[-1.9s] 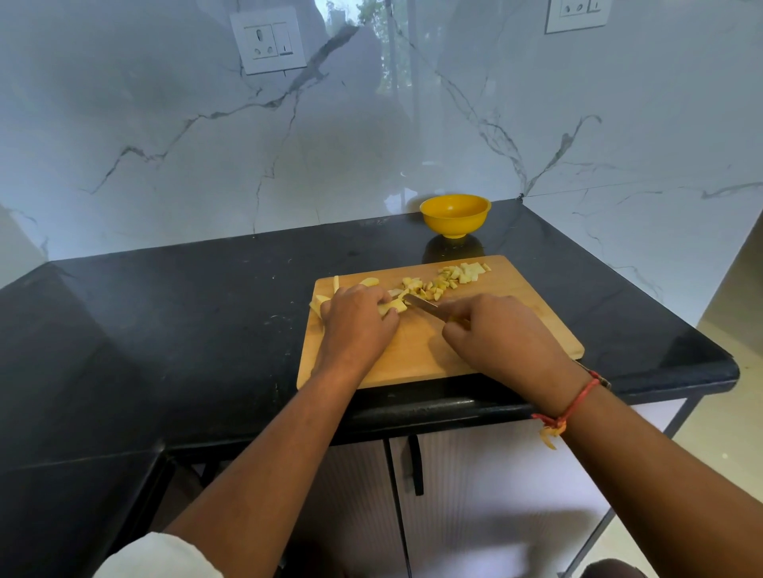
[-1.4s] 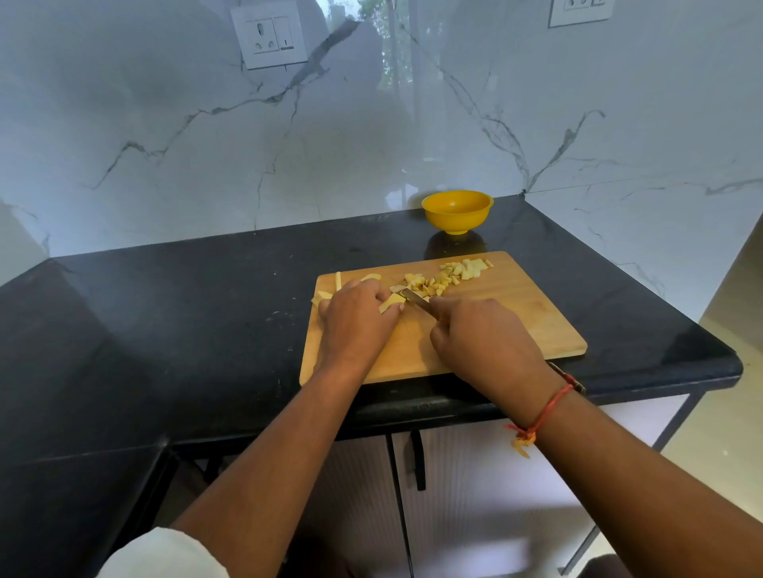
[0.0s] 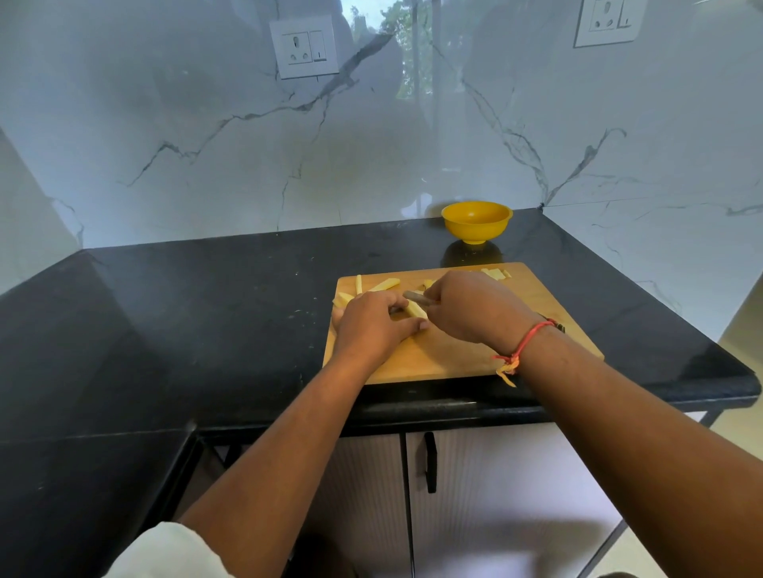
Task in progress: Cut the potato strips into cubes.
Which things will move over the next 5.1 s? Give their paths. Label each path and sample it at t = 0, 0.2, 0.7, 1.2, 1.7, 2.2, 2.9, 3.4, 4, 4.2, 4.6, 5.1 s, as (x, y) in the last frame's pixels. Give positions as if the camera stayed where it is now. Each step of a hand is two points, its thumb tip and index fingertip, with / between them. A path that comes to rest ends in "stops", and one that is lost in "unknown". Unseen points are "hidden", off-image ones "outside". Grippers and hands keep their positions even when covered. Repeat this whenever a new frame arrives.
small kitchen knife: (423, 299) (422, 301) (430, 311) (444, 322) (465, 321) (472, 303) (458, 305) (453, 313) (445, 312) (453, 321) (458, 307) (441, 310)
left hand: (424, 311)/(406, 296) (422, 311)/(405, 296) (426, 312)/(407, 297) (426, 315)/(406, 296) (420, 314)/(413, 288) (424, 318)/(434, 303) (426, 312)/(426, 308) (429, 303)/(427, 307) (431, 302)/(426, 308) (430, 299)/(424, 313) (427, 301)/(426, 297) (423, 301)/(423, 295)
right hand: (428, 306)/(429, 302) (425, 309)/(430, 305) (441, 316)/(441, 311) (461, 326)/(450, 323) (494, 328)/(456, 302) (477, 313)/(470, 286) (469, 311)/(458, 287) (465, 320)/(449, 291) (459, 326)/(439, 305) (471, 338)/(450, 306) (474, 314)/(451, 288) (453, 318)/(434, 294)

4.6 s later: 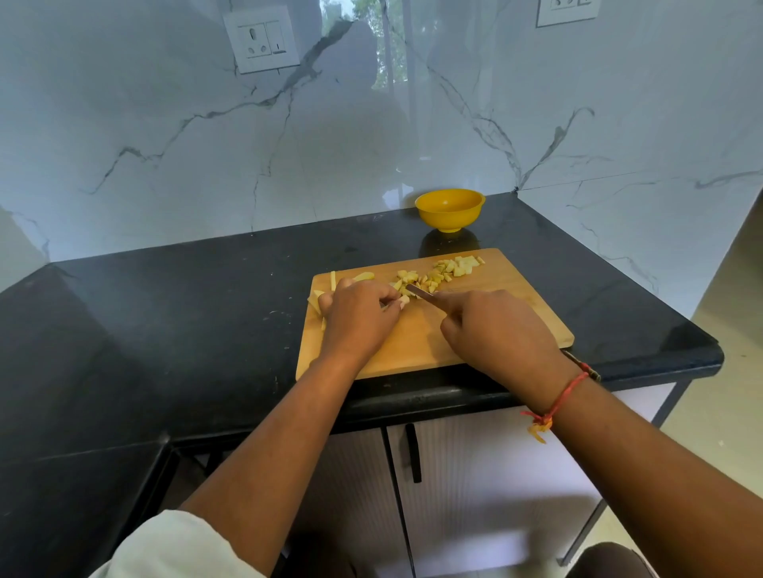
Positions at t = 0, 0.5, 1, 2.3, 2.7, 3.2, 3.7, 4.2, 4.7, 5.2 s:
small kitchen knife: (429, 298) (414, 302) (420, 308) (424, 300) (414, 301) (413, 306) (409, 298) (412, 309) (423, 269) (432, 270)
left hand: (400, 293)/(400, 290) (397, 294)/(396, 288) (397, 289)/(393, 284) (391, 289)/(389, 281) (388, 295)/(388, 283) (391, 294)/(386, 286) (389, 290)/(382, 279) (392, 288)/(381, 283) (401, 290)/(393, 281) (422, 287)/(415, 276)
right hand: (445, 304)/(422, 279) (426, 309)/(407, 286) (449, 327)/(420, 290) (446, 312)/(423, 281) (427, 308)/(409, 283) (429, 318)/(407, 296) (425, 306)/(404, 277) (435, 322)/(408, 294) (440, 286)/(428, 260) (443, 284)/(436, 258)

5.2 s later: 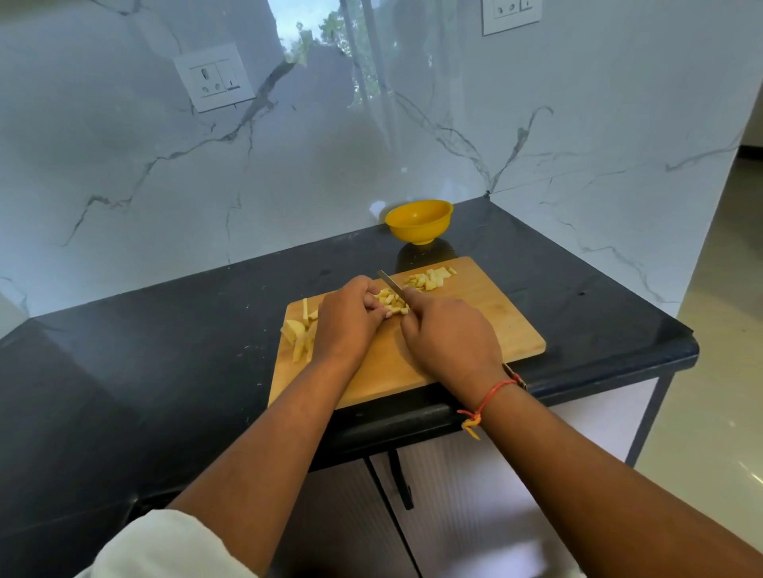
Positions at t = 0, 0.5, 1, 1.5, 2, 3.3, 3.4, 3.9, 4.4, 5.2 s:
small kitchen knife: (397, 288) (389, 292) (387, 291) (384, 309) (379, 323) (393, 311) (386, 315) (369, 324) (387, 325) (365, 324)
potato strip: hidden (344, 317) (348, 315) (362, 325) (366, 325) (363, 324) (363, 324) (359, 324) stops
left hand: (392, 306)/(383, 296) (356, 323)/(343, 330) (344, 316)/(340, 317) (364, 322)/(359, 315) (363, 321)/(367, 321) (363, 324)/(363, 326) (362, 323)/(362, 326) (360, 321)/(363, 321) (358, 319)/(362, 322) (354, 322)/(358, 317)
right hand: (409, 303)/(402, 276) (405, 306)/(393, 279) (402, 307)/(391, 280) (397, 319)/(386, 292) (394, 330)/(375, 304) (404, 314)/(394, 301) (396, 319)/(386, 302) (388, 331)/(366, 308) (412, 332)/(382, 303) (383, 333)/(363, 312)

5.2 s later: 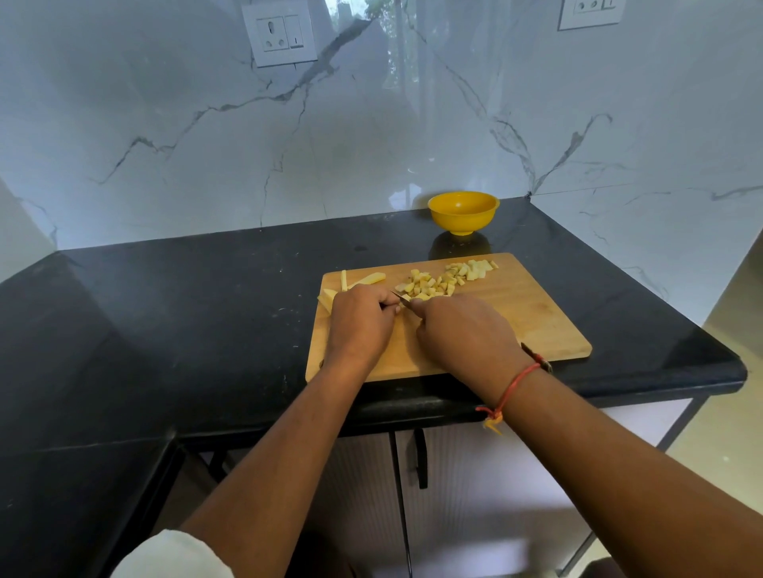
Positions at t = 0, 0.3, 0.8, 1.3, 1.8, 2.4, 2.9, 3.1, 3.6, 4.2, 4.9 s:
small kitchen knife: (408, 303) (416, 308) (423, 308) (412, 306) (402, 304) (422, 299) (436, 276) (434, 275) (422, 280) (422, 278) (436, 272)
potato strip: (398, 305) (397, 305) (396, 303) (394, 303) (393, 305) (392, 302) (403, 296) (407, 290) hidden hidden hidden
wide potato strip: (370, 280) (370, 280) (370, 280) (370, 280) (370, 280) (370, 280) (370, 280) (370, 280) (370, 280) (386, 275) (397, 261)
left hand: (397, 300)/(400, 295) (397, 299)/(400, 296) (396, 300)/(389, 281) (392, 300)/(378, 277) (393, 300)/(380, 283) (388, 297)/(377, 275) (412, 295)/(394, 273) (410, 291)/(398, 270) (368, 293)/(358, 287) (378, 279)/(372, 279) (384, 274)/(386, 269)
right hand: (426, 314)/(406, 291) (438, 321)/(409, 292) (447, 316)/(424, 286) (424, 313)/(408, 285) (410, 312)/(396, 292) (443, 311)/(425, 280) (448, 292)/(439, 268) (445, 292)/(438, 268) (440, 295)/(431, 271) (439, 295)/(432, 269) (448, 289)/(441, 266)

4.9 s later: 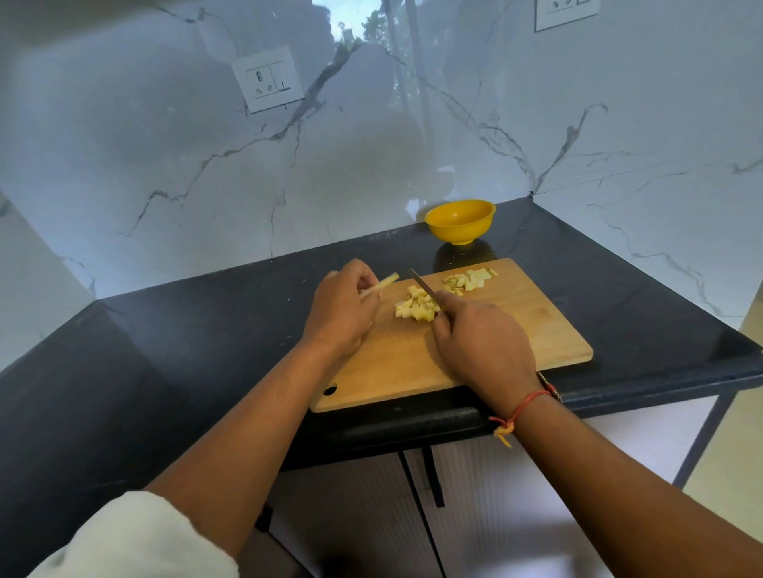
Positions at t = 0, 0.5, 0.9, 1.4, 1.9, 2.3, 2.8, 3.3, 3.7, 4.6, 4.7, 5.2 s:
small kitchen knife: (427, 288) (425, 294) (422, 320) (420, 327) (425, 331) (424, 328) (426, 330) (418, 327) (418, 329) (424, 339) (425, 333) (416, 331)
wide potato strip: (380, 285) (402, 338) (393, 345) (393, 345) (401, 335) (397, 335) (395, 345) (395, 335) (398, 335) (400, 334) (399, 333) (393, 333)
left hand: (379, 295)/(379, 290) (396, 338)/(399, 334) (389, 331)/(395, 333) (403, 335)/(400, 333) (401, 334)/(404, 327) (405, 334)/(401, 333) (402, 328)/(402, 329) (399, 337)/(402, 340) (400, 328)/(404, 325) (402, 324)/(402, 321) (402, 324)/(402, 321) (397, 327)/(398, 331)
right hand: (439, 305)/(432, 282) (439, 308)/(431, 287) (438, 330)/(428, 304) (433, 334)/(420, 307) (436, 338)/(419, 309) (436, 333)/(417, 303) (436, 336)/(420, 306) (431, 332)/(414, 310) (428, 337)/(409, 310) (464, 367)/(422, 316) (458, 350)/(425, 308) (426, 341)/(410, 314)

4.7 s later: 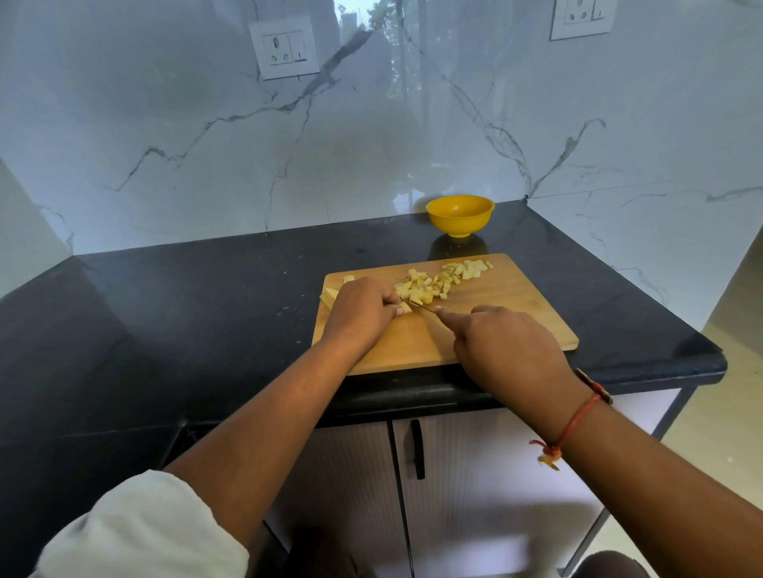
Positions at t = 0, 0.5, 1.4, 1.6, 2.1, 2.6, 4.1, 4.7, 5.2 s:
small kitchen knife: (427, 311) (417, 309) (425, 312) (424, 309) (409, 307) (411, 302) (405, 310) (421, 323) (433, 300)
left hand: (402, 303)/(402, 300) (397, 306)/(397, 310) (396, 305)/(394, 306) (391, 308)/(392, 310) (395, 306)/(386, 317) (394, 319)/(391, 307) (399, 315)/(394, 309) (400, 316)/(395, 308) (415, 313)/(395, 291)
right hand: (456, 329)/(428, 288) (427, 318)/(413, 293) (448, 329)/(426, 292) (435, 320)/(421, 292) (423, 325)/(409, 297) (423, 307)/(415, 300) (419, 310)/(420, 306) (445, 338)/(433, 326) (447, 310)/(428, 283)

